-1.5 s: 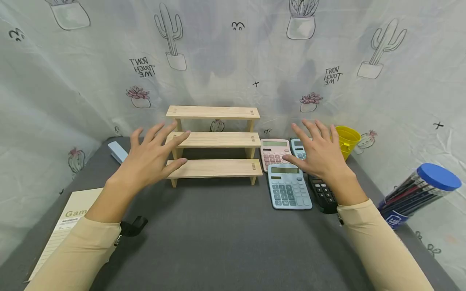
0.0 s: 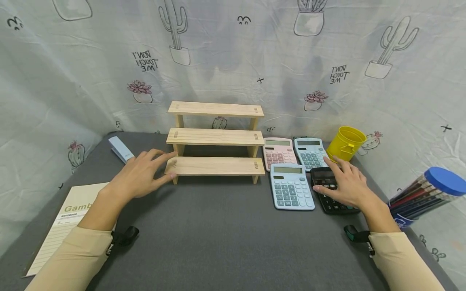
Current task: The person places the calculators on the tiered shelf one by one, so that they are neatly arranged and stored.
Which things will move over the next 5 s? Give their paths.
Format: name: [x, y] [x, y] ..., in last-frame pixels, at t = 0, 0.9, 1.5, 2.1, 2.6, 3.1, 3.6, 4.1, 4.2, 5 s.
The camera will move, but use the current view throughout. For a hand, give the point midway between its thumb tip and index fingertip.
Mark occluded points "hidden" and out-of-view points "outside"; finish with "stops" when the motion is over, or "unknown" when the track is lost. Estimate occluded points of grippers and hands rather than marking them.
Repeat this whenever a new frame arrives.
black calculator: [333, 191] [330, 188] [330, 186] [331, 179] [325, 170] [311, 159] [294, 147] [273, 134] [270, 132] [234, 115]
right hand: [319, 172] [323, 185] [327, 186] [331, 178] [325, 169] [310, 159] [292, 147] [272, 134] [268, 133] [234, 114]

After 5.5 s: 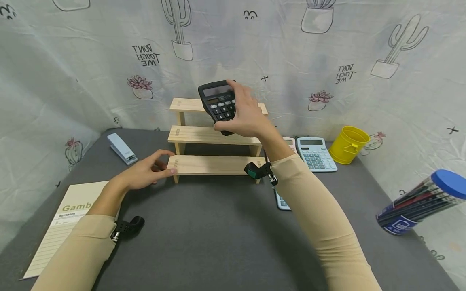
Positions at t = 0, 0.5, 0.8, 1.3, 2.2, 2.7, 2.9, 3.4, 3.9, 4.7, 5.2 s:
black calculator: [221, 104] [207, 99] [204, 100] [201, 100] stops
right hand: [217, 101] [201, 97] [196, 100] [190, 100] [189, 103] [189, 103] [189, 103] [190, 103] [203, 103] [246, 122] [270, 139]

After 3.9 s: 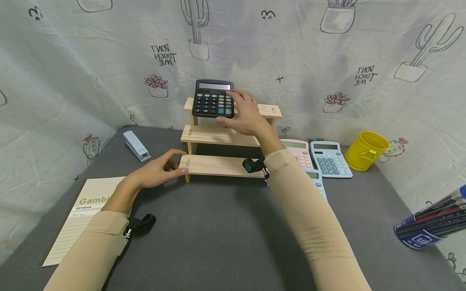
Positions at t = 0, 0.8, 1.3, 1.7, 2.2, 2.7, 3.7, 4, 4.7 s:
light blue calculator: [317, 183] [317, 183] [317, 183] [317, 183] [317, 183] [317, 183] [316, 191] [318, 190] [329, 176]
right hand: [218, 104] [261, 123] [284, 141] [294, 156] [299, 173] [298, 181] [299, 187] [303, 188] [314, 174]

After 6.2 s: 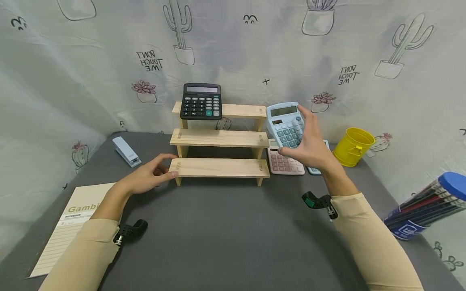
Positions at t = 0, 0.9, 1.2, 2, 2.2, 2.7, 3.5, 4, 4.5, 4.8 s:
light blue calculator: [288, 128] [266, 103] [255, 101] [246, 103] [245, 104] [241, 103] stops
right hand: [288, 127] [263, 104] [253, 101] [237, 107] [236, 104] [236, 104] [235, 104] [258, 99] [272, 110] [280, 119]

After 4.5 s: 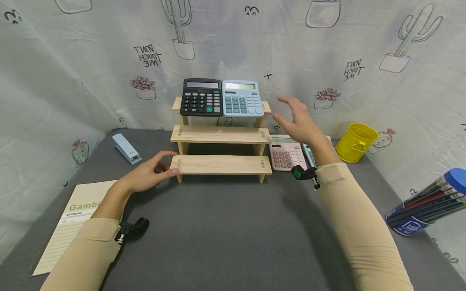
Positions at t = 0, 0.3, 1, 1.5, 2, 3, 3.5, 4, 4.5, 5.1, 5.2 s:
light blue calculator: [315, 154] [315, 154] [315, 154] [315, 154] [315, 154] [315, 151] [315, 152] [318, 146] [308, 144] [282, 145] [273, 145]
right hand: [275, 105] [283, 115] [305, 137] [310, 143] [311, 149] [308, 151] [312, 151] [313, 144] [306, 145] [289, 151] [284, 152]

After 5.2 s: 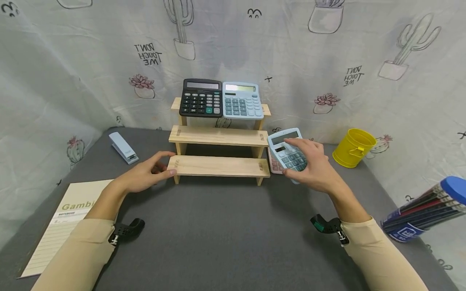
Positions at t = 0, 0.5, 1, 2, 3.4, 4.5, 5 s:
light blue calculator: [291, 152] [269, 157] [248, 151] [222, 142] [204, 136] [199, 133] [197, 132]
right hand: [283, 155] [262, 162] [240, 156] [215, 146] [197, 142] [192, 137] [190, 136]

